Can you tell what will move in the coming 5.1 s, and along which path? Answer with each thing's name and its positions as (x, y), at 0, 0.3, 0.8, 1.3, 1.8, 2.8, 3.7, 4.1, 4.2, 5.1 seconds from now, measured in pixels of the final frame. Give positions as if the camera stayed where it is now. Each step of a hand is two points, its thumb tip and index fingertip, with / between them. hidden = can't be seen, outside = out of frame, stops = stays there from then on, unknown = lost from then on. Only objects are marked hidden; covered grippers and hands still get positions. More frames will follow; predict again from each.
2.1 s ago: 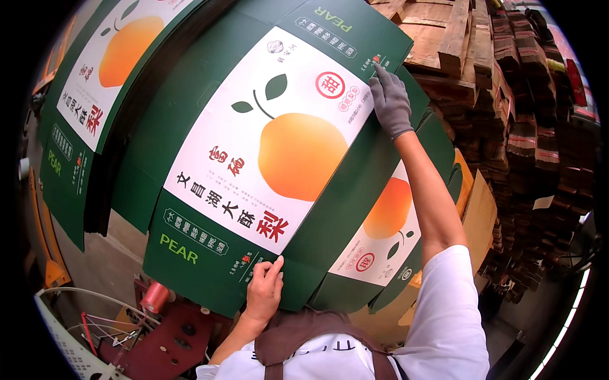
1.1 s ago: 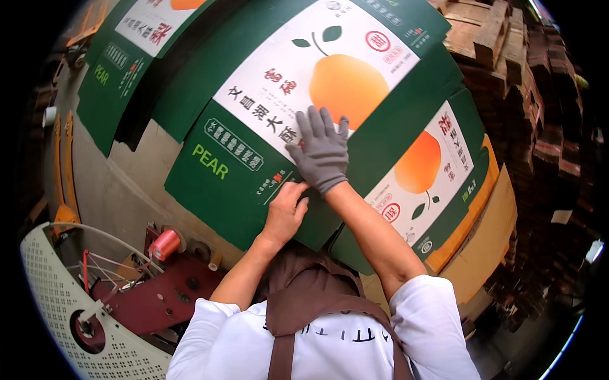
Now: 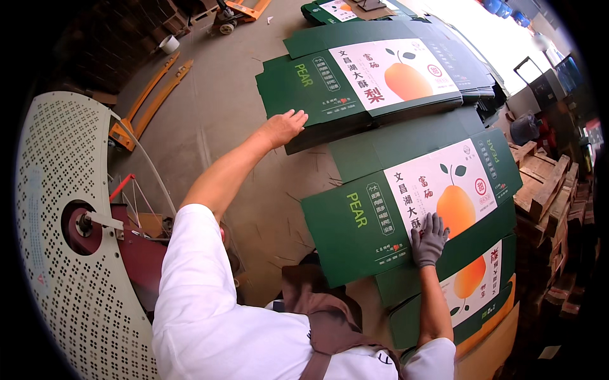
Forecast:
green PEAR carton blank: (385, 74) (396, 100) (432, 184) (442, 190) (444, 179) (449, 194) stops
green carton blank with rounded flap and brown back: (495, 347) (495, 347) (495, 347) (495, 347) (495, 347) outside (465, 371) (529, 372) (506, 353) (473, 292)
left hand: (299, 130)/(304, 117) (306, 194)/(309, 174) (281, 217)/(280, 220) (306, 216)/(304, 220) (318, 212)/(314, 203) (444, 367)/(445, 362) (433, 372)/(438, 368) (487, 322)/(487, 316) (480, 317)/(477, 321) (401, 321)/(402, 314)
right hand: (414, 231)/(432, 216) (429, 204)/(429, 198) (444, 233)/(442, 229) (449, 233)/(445, 238) (442, 325)/(438, 324) outside outside unknown

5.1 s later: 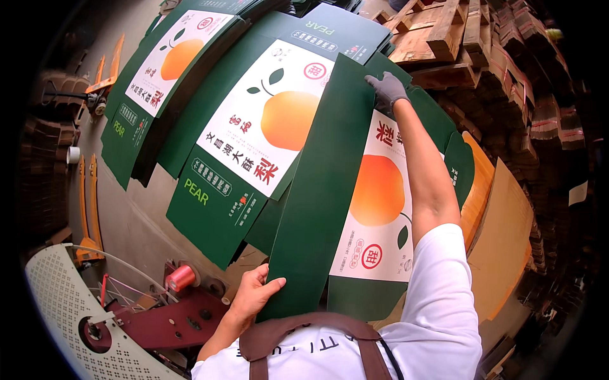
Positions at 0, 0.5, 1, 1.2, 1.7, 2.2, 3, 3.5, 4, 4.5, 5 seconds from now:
green carton blank with rounded flap and brown back: (376, 195) (376, 198) (390, 197) (392, 195) (395, 194) (397, 198) (378, 179) (378, 179) (378, 182) (370, 177) (367, 180)
left hand: (283, 278)/(287, 269) (282, 243)/(269, 247) (276, 225)/(269, 210) (275, 224)/(271, 207) (275, 224)/(275, 205) (275, 225)/(275, 205) (274, 227)/(274, 210) stops
right hand: (366, 76)/(380, 81) (417, 94)/(423, 93) (423, 86)/(431, 84) (422, 83)/(428, 80) (421, 81)/(429, 79) (428, 87)/(427, 80) (407, 87)/(417, 83) (405, 87)/(416, 82) (404, 90)/(418, 85) (350, 93)/(358, 80) (338, 67)/(347, 54)

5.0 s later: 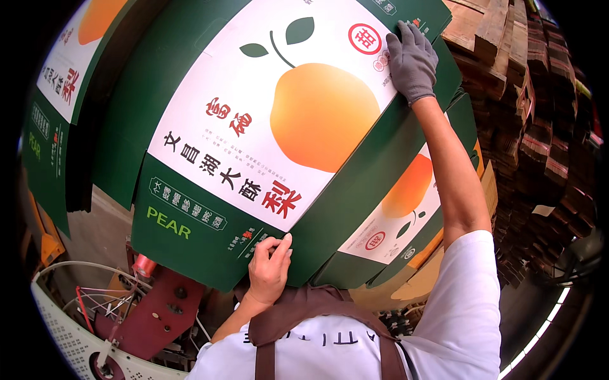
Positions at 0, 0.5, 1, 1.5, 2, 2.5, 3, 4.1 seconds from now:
green carton blank with rounded flap and brown back: (395, 195) (401, 183) stops
green PEAR carton blank: (81, 33) (81, 33) (81, 33) hidden (140, 111) (297, 97) (270, 61) (313, 106)
green carton blank with rounded flap and brown back: (487, 195) (487, 195) (487, 195) (487, 195) (487, 195) (487, 195) (487, 195) (459, 268)
left hand: (287, 252)/(289, 236) (290, 239)/(291, 224) (134, 205)/(111, 191) (69, 183)/(58, 168) (129, 280)/(119, 274) (162, 240)/(161, 229) (145, 231)/(144, 225) (431, 246)/(430, 239)
right hand: (390, 35)/(403, 21) (298, 128)/(318, 91) (262, 175)/(277, 138) (266, 175)/(280, 138) (224, 140)/(226, 130) (347, 152)/(343, 146) (356, 190)/(352, 182) (411, 277)/(414, 274)

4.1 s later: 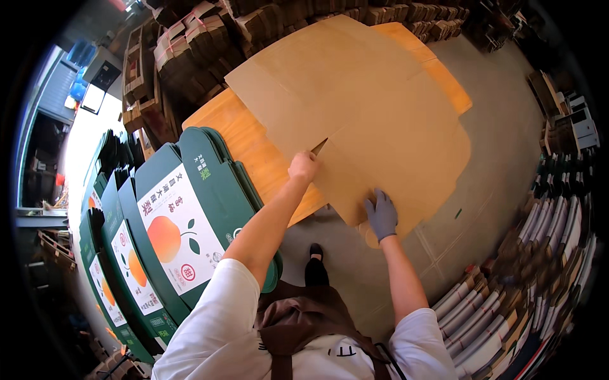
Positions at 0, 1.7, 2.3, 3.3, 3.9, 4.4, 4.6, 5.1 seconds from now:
green carton blank with rounded flap and brown back: (352, 119) hidden (167, 273) (174, 251) (177, 242) (182, 237) stops
left hand: (321, 162)/(312, 161) (54, 205)/(57, 191) (163, 300)/(175, 289) (183, 324)/(184, 321) (180, 317)/(170, 310) stops

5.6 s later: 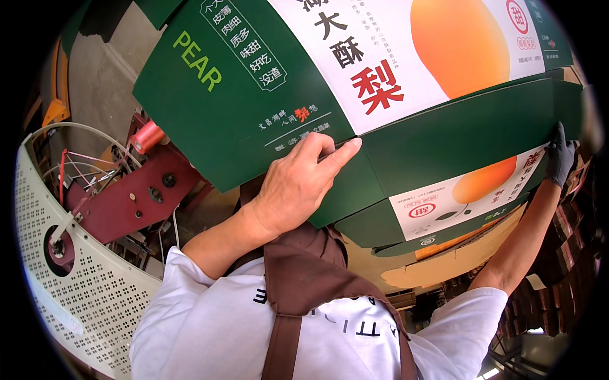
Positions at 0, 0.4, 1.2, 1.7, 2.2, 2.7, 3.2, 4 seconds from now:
green carton blank with rounded flap and brown back: (466, 184) (451, 175) (444, 168) (442, 166) (438, 163) (432, 163) (431, 178) (453, 138)
right hand: (557, 124)/(558, 124) (555, 121)/(556, 126) (553, 120)/(556, 126) (550, 117)/(552, 122) (546, 115)/(549, 121) (530, 79)/(539, 75) (522, 34)/(534, 33) (362, 66)/(408, 42)

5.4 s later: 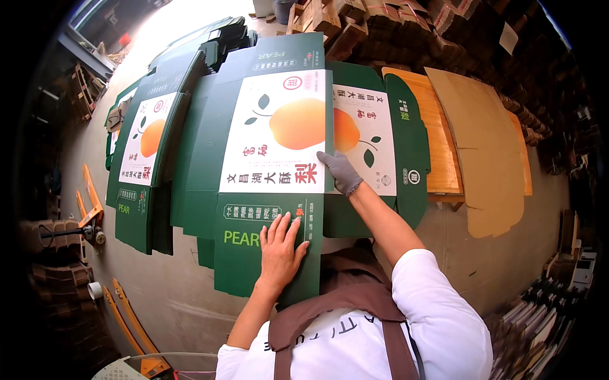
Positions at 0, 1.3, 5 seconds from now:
green PEAR carton blank: (274, 131) (361, 127) (289, 144)
green carton blank with rounded flap and brown back: (481, 147) (481, 147) (558, 146)
left hand: (304, 244)/(296, 220) (389, 187)/(390, 173) (243, 231)/(234, 235)
right hand: (318, 152)/(315, 148) (456, 169)/(456, 173) unknown

